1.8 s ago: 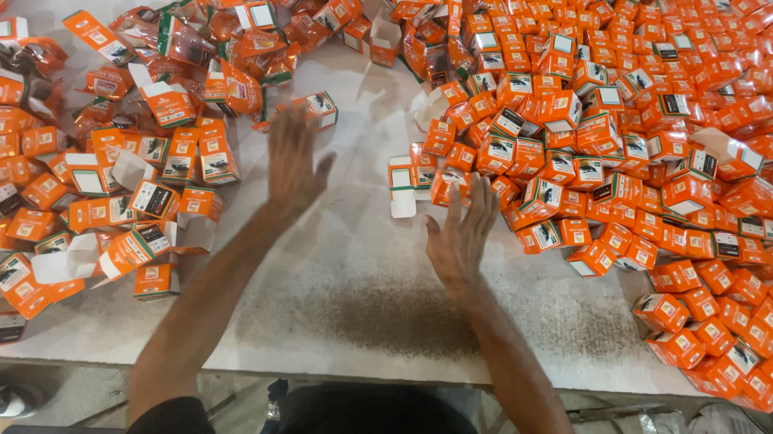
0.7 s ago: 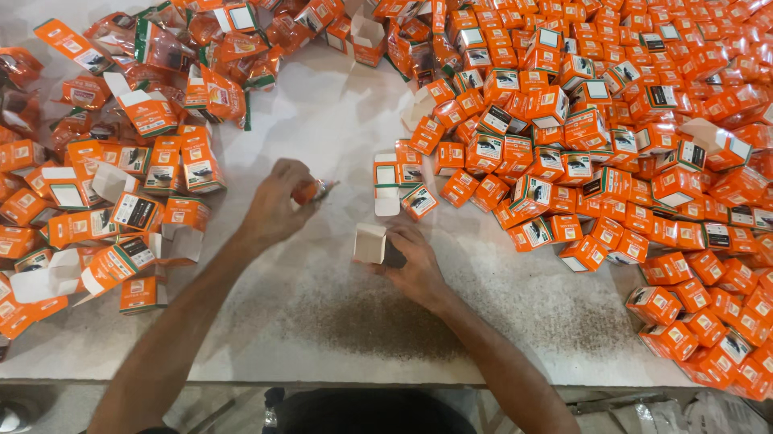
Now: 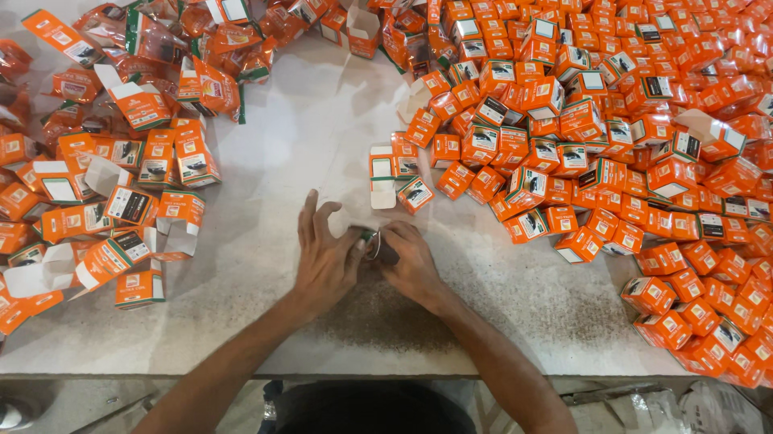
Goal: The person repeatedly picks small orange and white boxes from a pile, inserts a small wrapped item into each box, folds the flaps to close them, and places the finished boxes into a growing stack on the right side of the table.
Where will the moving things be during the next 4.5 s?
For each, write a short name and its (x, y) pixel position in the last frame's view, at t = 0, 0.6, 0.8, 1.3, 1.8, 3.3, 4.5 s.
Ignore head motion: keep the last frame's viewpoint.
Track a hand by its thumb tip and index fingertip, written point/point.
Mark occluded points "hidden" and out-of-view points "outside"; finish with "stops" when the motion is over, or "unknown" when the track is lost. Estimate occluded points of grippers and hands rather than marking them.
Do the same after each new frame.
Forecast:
small orange and white box: (374, 246) (361, 240) (361, 240) (366, 244) (379, 245) (414, 169) (414, 162)
left hand: (359, 244)/(357, 232) (360, 234)/(357, 228) (340, 238)/(355, 233) (360, 258)/(367, 239) (364, 265)/(363, 251) (281, 53)/(253, 24) (335, 155)/(332, 141)
right hand: (379, 262)/(376, 234) (381, 264)/(365, 230) (374, 261)/(366, 232) (376, 260)/(386, 228) (382, 258)/(387, 226) (382, 202)/(395, 170) (388, 246)/(404, 210)

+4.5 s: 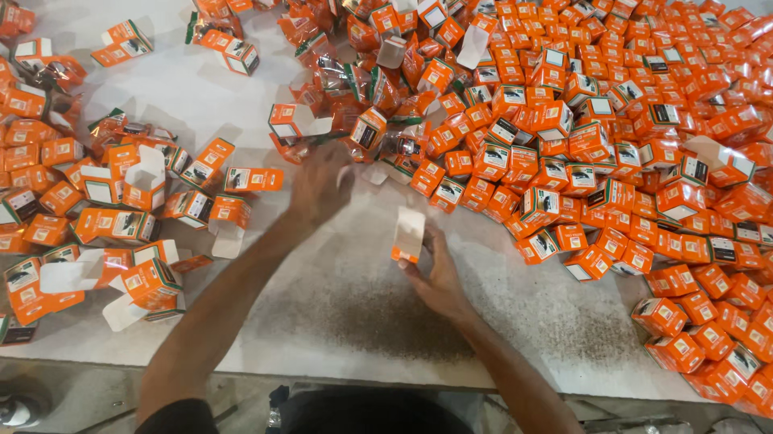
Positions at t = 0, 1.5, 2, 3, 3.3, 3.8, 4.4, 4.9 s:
small orange and white box: (408, 236) (395, 259) (382, 257) (392, 263) (399, 264) (443, 213) (475, 197) (475, 197)
small orange and white box: hidden (356, 157) (356, 157) (356, 157) (356, 157) (356, 157) (410, 232) (404, 248)
item in orange plastic wrapper: (402, 147) (402, 147) (402, 147) (402, 147) (402, 147) (402, 147) (407, 149) (361, 204)
left hand: (352, 171)/(351, 157) (379, 253)/(364, 224) (384, 255)/(372, 247) (387, 282)/(390, 260) (387, 282)/(384, 268) (363, 204)/(358, 169) (397, 165)/(410, 129) (357, 219)/(356, 195)
right hand: (400, 259)/(417, 225) (384, 280)/(393, 247) (389, 278)/(396, 247) (392, 279)/(411, 251) (388, 280)/(411, 250) (433, 228)/(463, 199) (406, 259)/(418, 216) (396, 274)/(410, 244)

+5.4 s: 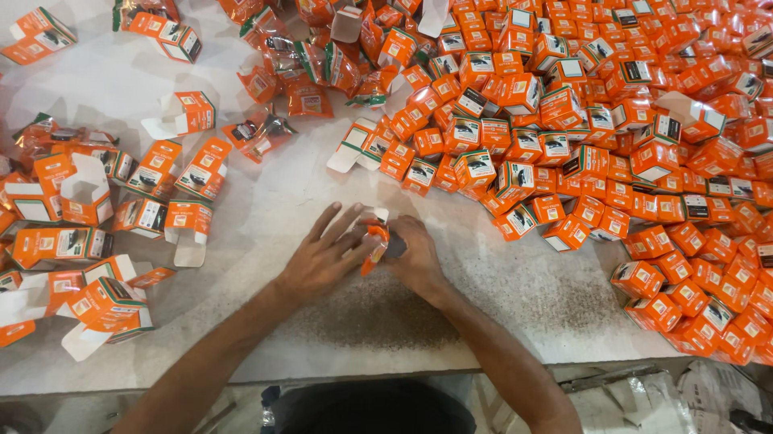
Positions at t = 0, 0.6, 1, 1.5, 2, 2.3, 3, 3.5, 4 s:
small orange and white box: (384, 239) (377, 231) (375, 233) (365, 229) (367, 234) (373, 241) (380, 237) (386, 215) (439, 160)
small orange and white box: (204, 168) (204, 168) (204, 168) (204, 168) (204, 168) (204, 168) (204, 168) (204, 168) (370, 227)
left hand: (365, 264)/(381, 238) (366, 233)/(357, 201) (374, 232)/(368, 224) (371, 234)/(365, 226) (361, 232)/(366, 222) (364, 265)/(375, 237) (372, 255)/(368, 242) (316, 222)/(307, 194) (362, 239)/(356, 214)
right hand: (373, 260)/(382, 229) (374, 254)/(377, 222) (376, 259)/(390, 214) (382, 260)/(370, 221) (380, 255)/(375, 233) (383, 255)/(390, 228) (379, 255)/(388, 219) (399, 226)/(403, 187) (368, 246)/(365, 211)

